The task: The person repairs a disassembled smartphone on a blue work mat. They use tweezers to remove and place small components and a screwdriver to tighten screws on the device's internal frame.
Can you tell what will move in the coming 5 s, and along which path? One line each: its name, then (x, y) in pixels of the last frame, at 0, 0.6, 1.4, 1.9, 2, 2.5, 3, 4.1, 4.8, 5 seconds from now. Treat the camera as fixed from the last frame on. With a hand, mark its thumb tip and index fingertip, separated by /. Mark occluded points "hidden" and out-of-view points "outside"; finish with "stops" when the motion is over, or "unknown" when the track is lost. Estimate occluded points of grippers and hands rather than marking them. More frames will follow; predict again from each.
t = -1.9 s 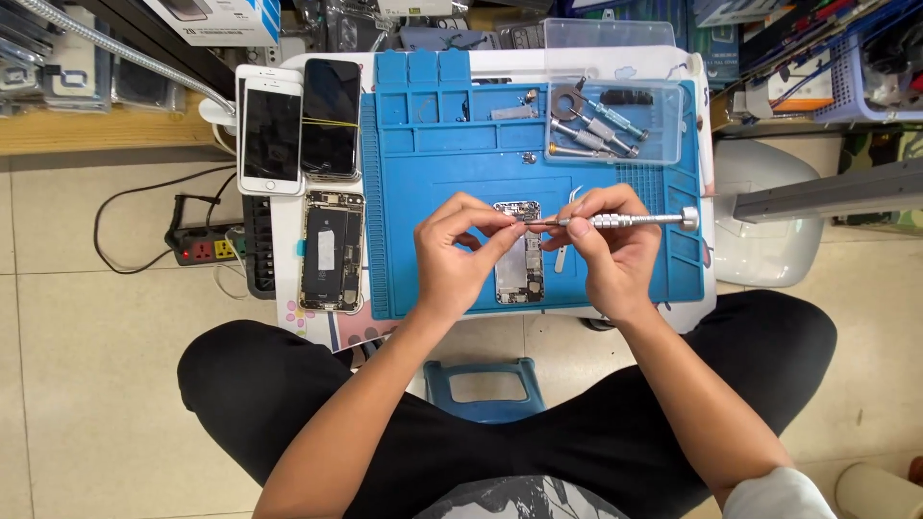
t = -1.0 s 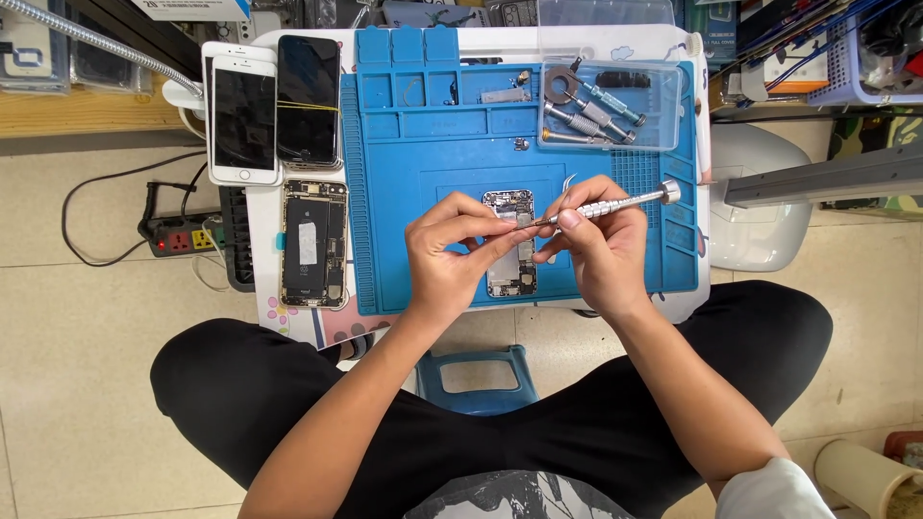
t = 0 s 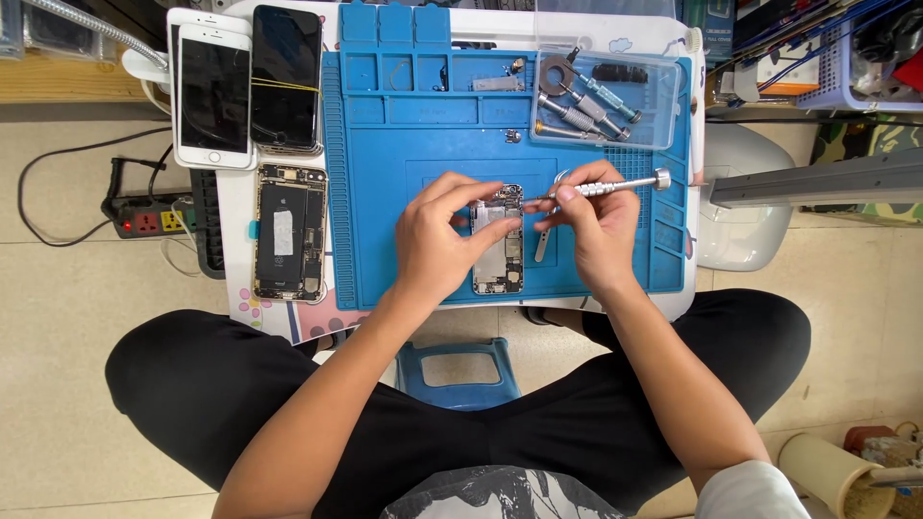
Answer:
silver precision screwdriver: (596, 189) (548, 187) (539, 187) (544, 186) (542, 188) (539, 184) (540, 184) (529, 183) stops
left hand: (513, 225)/(500, 187) (490, 234)/(489, 201) stops
right hand: (558, 187)/(560, 190) (521, 178)/(523, 189) (514, 183)/(521, 194) (515, 184)/(523, 194) (515, 184)/(522, 193) (514, 182)/(522, 191) (506, 185)/(514, 181) (515, 175)/(530, 149) (516, 176)/(525, 156) (517, 175)/(517, 156)

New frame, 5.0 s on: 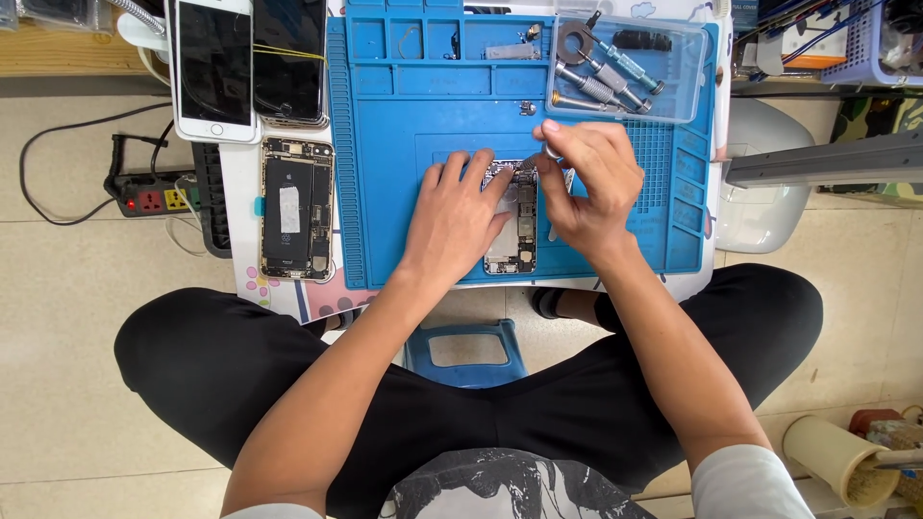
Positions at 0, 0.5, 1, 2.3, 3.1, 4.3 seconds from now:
silver precision screwdriver: (545, 156) (548, 160) (547, 153) (553, 156) (682, 49) (645, 56)
right hand: (536, 146)/(538, 124) (532, 147)/(539, 132) (533, 151)/(541, 128) (544, 148)/(550, 132) (699, 59)/(703, 46) (664, 69)/(657, 56)

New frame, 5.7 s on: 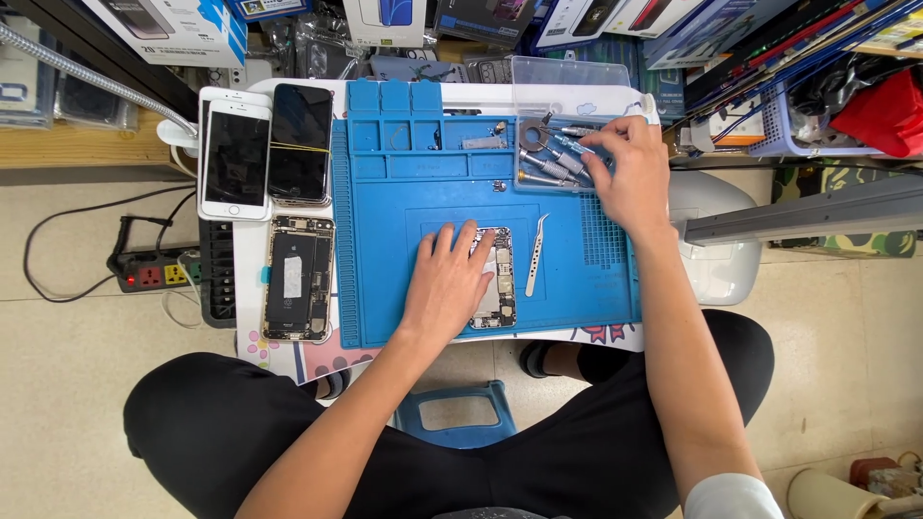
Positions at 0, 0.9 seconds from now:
right hand: (586, 153)/(584, 145) (551, 249)/(547, 241)

